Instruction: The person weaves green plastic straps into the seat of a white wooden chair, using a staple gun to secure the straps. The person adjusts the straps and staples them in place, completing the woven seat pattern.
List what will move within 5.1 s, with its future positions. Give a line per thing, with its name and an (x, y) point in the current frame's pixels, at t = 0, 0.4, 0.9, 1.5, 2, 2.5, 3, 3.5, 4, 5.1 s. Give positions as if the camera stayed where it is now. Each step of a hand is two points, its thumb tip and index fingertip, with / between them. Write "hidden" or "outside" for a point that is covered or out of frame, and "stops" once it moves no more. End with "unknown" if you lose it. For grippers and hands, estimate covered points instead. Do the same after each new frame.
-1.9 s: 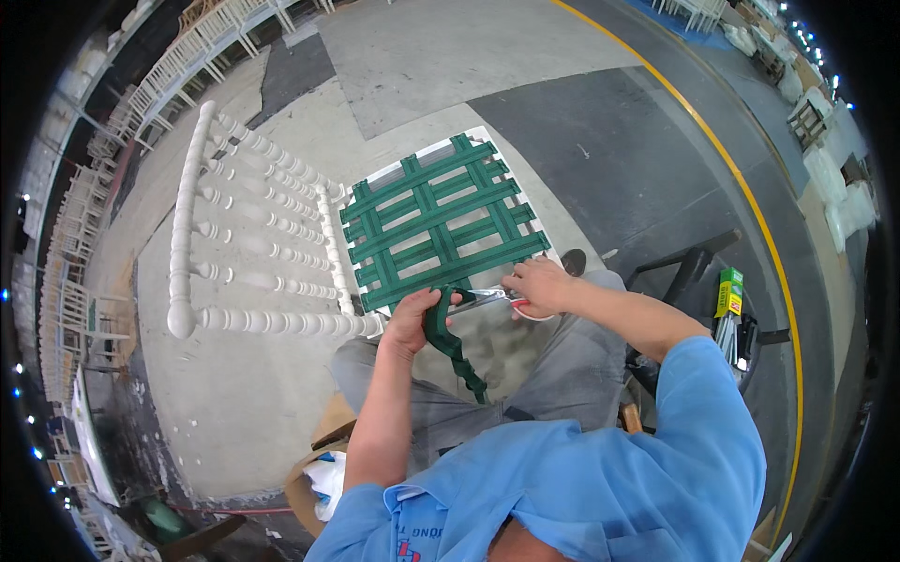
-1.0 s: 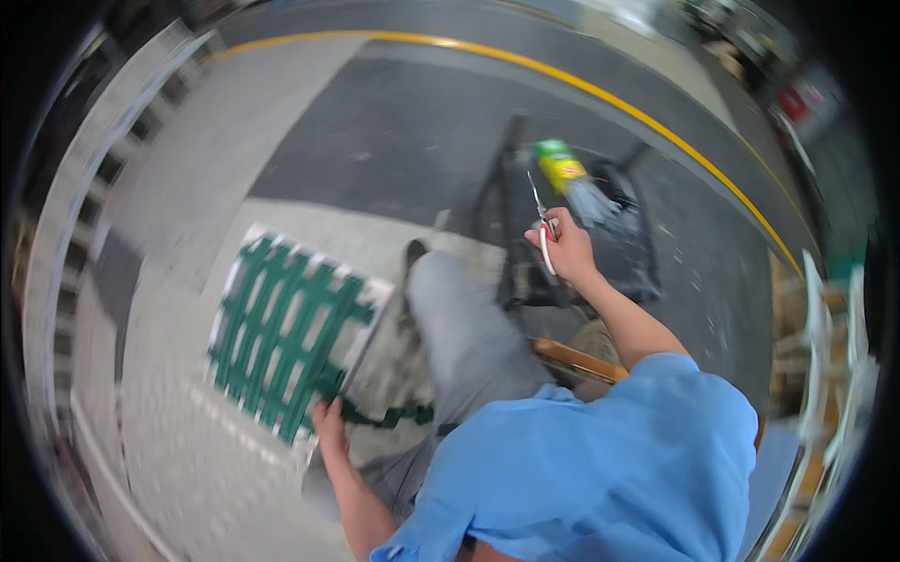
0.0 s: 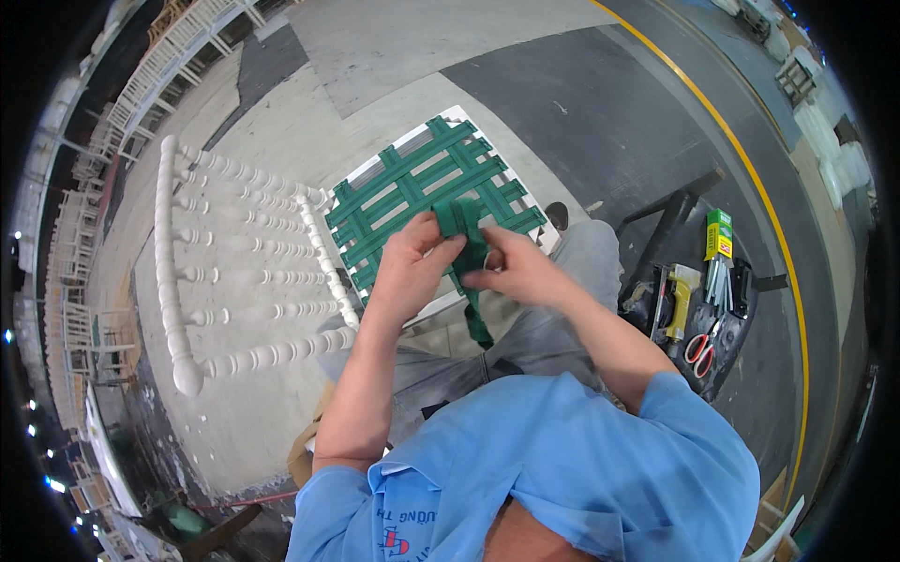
long green webbing strap: (470, 253) (461, 253) (490, 233) (493, 260) (449, 294) (439, 306) (437, 286) (435, 281) (420, 266) (401, 230)
left hand: (460, 238)/(465, 231) (490, 315)/(455, 299) (427, 283)/(431, 268) (497, 349)/(505, 329) (423, 303)/(429, 290) (418, 270)/(427, 264) (405, 253)/(409, 242) (417, 262)/(422, 250) (371, 219)/(381, 211) (370, 216)/(359, 205)
right hand: (470, 278)/(464, 246) (447, 200)/(451, 204) (640, 146)/(625, 154) (497, 169)/(474, 186) (440, 255)/(435, 263) (439, 300)/(434, 301) (417, 234)/(421, 239) (407, 240)/(411, 239) (394, 204)/(393, 198) (378, 178)/(385, 180)

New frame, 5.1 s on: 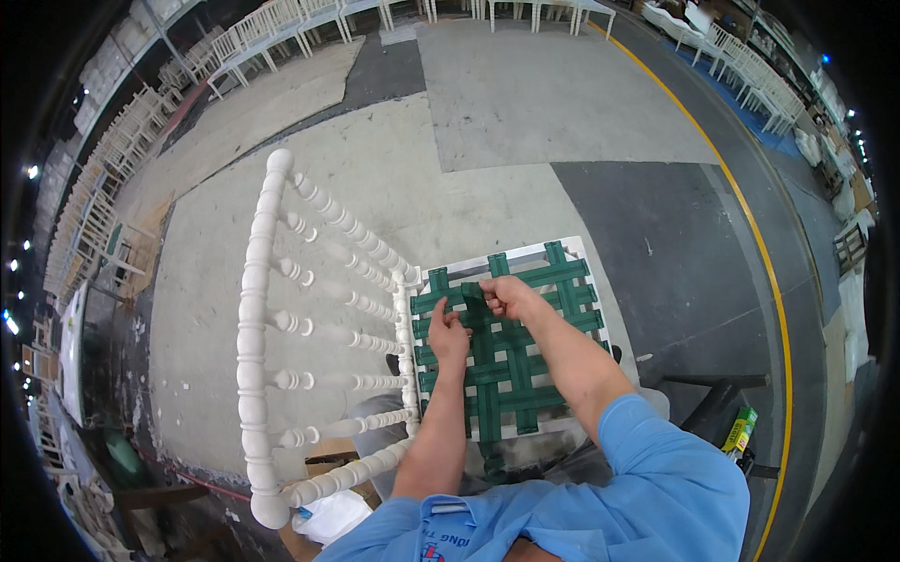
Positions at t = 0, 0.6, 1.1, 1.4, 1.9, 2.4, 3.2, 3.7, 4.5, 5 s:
long green webbing strap: (481, 344) (483, 341) (479, 341) (483, 339) (485, 337) (492, 354) (478, 378) (487, 387) (493, 380) (496, 371)
yellow pneumatic staple gun: (695, 474) (695, 474) (695, 474) (695, 474) (695, 474) (695, 474) (695, 474) (704, 473) (500, 268) (493, 268)
left hand: (456, 318)/(447, 299) (464, 290)/(465, 289) (460, 280)/(465, 284) (470, 288)/(467, 279) (465, 289)/(459, 276) (485, 282)/(476, 260) stops
right hand: (477, 280)/(484, 287) (483, 280)/(478, 280) (479, 287)/(480, 278) (483, 284)/(483, 279) (474, 258)/(475, 258) (480, 254)/(481, 249) (707, 483)/(710, 483) (695, 474)/(707, 460) (479, 244)/(487, 252) (471, 249)/(480, 257)

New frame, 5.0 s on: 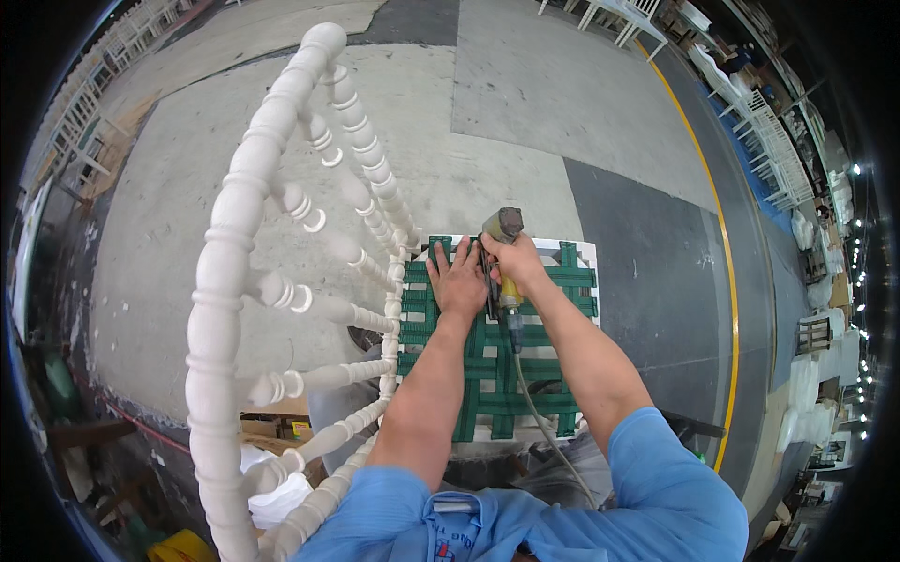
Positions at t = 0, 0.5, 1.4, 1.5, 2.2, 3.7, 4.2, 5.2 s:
white wooden chair with woven green seat: (419, 334) (419, 334) (419, 334) (419, 334) (419, 334) (459, 301) stops
long green webbing strap: (472, 372) (467, 407) (467, 416) (468, 416) (472, 405) (458, 399) (470, 408) (457, 423)
yellow pneumatic staple gun: (505, 264) (504, 262) (492, 269) (495, 268) (527, 273) (641, 503) (628, 526) (628, 526)
left hand: (477, 267)/(474, 239) (477, 343)/(474, 318) (477, 349)/(474, 326) (478, 348)/(475, 325) (477, 342)/(477, 319) (454, 394)/(453, 389) (477, 393)/(473, 393) (463, 438)/(456, 440)
right hand: (482, 235)/(488, 246) (482, 233)/(486, 244) (468, 243)/(476, 254) (470, 244)/(477, 254) (507, 245)/(510, 253) (642, 500)/(650, 499) (655, 520)/(670, 512) (452, 421)/(460, 418)

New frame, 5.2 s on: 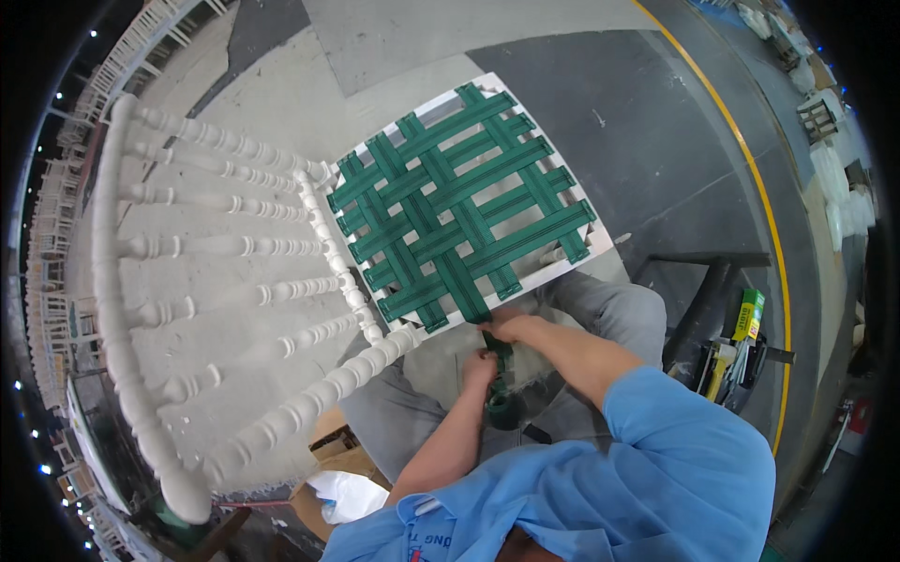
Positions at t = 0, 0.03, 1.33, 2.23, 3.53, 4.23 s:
long green webbing strap: (485, 330) (484, 333) (500, 322) (489, 294) (489, 277) (492, 295)
yellow pneumatic staple gun: (719, 368) (719, 368) (719, 368) (729, 342) (511, 313) (575, 310)
left hand: (496, 342)/(494, 347) (487, 337)/(491, 344) (438, 282)/(450, 276) (453, 260)/(461, 256) (467, 259)/(475, 256) (490, 304)/(485, 286)
right hand: (477, 330)/(488, 323) (476, 330)/(485, 320) (496, 315)/(503, 304) (718, 339)/(729, 316) (476, 304)/(487, 294) (553, 288)/(555, 293)

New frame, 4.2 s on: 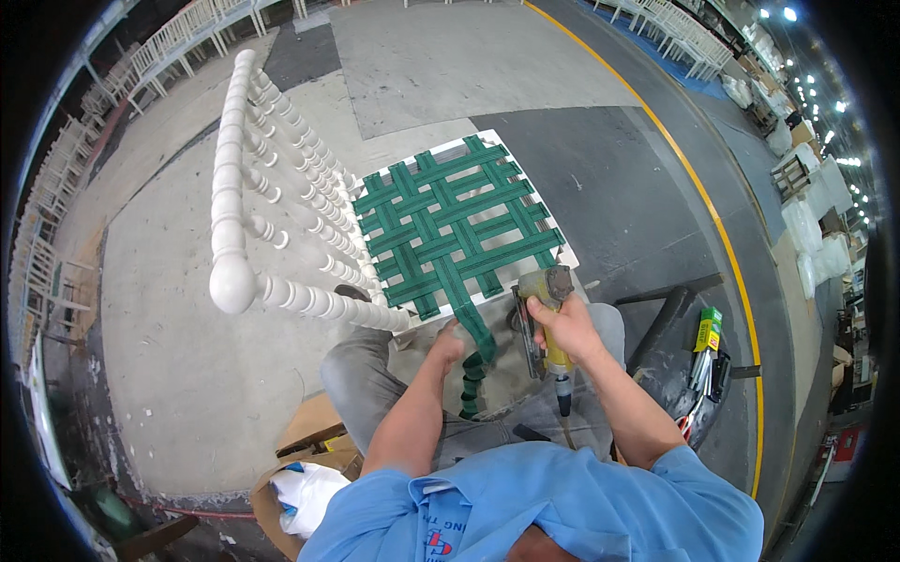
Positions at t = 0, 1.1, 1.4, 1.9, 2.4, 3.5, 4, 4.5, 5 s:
long green webbing strap: (475, 330) (449, 331) (448, 329) (446, 335) (452, 353) (458, 348) (450, 344) (447, 351) (467, 342)
red and white handled scissors: (688, 423) (688, 423) (688, 423) (688, 423) (688, 423) (704, 443) (550, 300) (495, 300) (672, 316)
yellow pneumatic staple gun: (550, 323) (502, 315) (498, 318) (531, 321) (706, 378) (676, 385) stops
left hand: (473, 337)/(470, 323) (448, 268)/(461, 280) (448, 267)/(461, 280) (454, 271)/(464, 282) (457, 304)/(443, 292) (450, 303)/(458, 301) (441, 295)/(449, 284) (440, 302)/(448, 290) (473, 313)/(466, 298)
right hand: (532, 301)/(533, 308) (475, 307)/(483, 303) (468, 309)/(477, 305) (513, 304)/(515, 304) (703, 354)/(697, 360) (698, 438)/(714, 425) (545, 321)/(543, 293) (498, 316)/(489, 298) (641, 317)/(656, 307)

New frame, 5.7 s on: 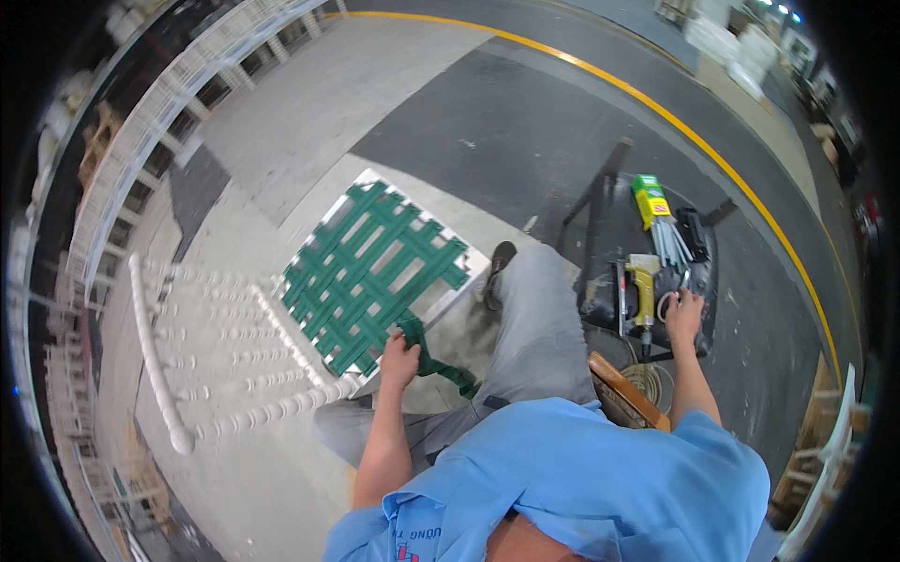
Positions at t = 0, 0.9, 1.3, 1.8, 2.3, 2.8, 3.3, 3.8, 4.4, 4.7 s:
long green webbing strap: (425, 361) (436, 345) (444, 322) (438, 333) (419, 312) (424, 310) (406, 284) (395, 281) stops
red and white handled scissors: (679, 295) (657, 288) stops
left hand: (418, 343)/(407, 335) (413, 321)/(424, 315) (412, 300)/(415, 295) (429, 309)/(435, 304) (372, 273)/(379, 267) (370, 255)/(373, 244) (370, 269)/(375, 259) (361, 227)/(359, 223) (349, 224)/(355, 225) (352, 226)/(355, 226)
right hand: (672, 293)/(681, 285) (533, 243)/(531, 234) (419, 269)/(425, 273) (401, 292)/(409, 289) (385, 253)/(386, 244) (393, 238)/(394, 235) (382, 227)/(385, 231) (372, 220)/(372, 224) (360, 215)/(360, 209) (362, 218)/(358, 214)

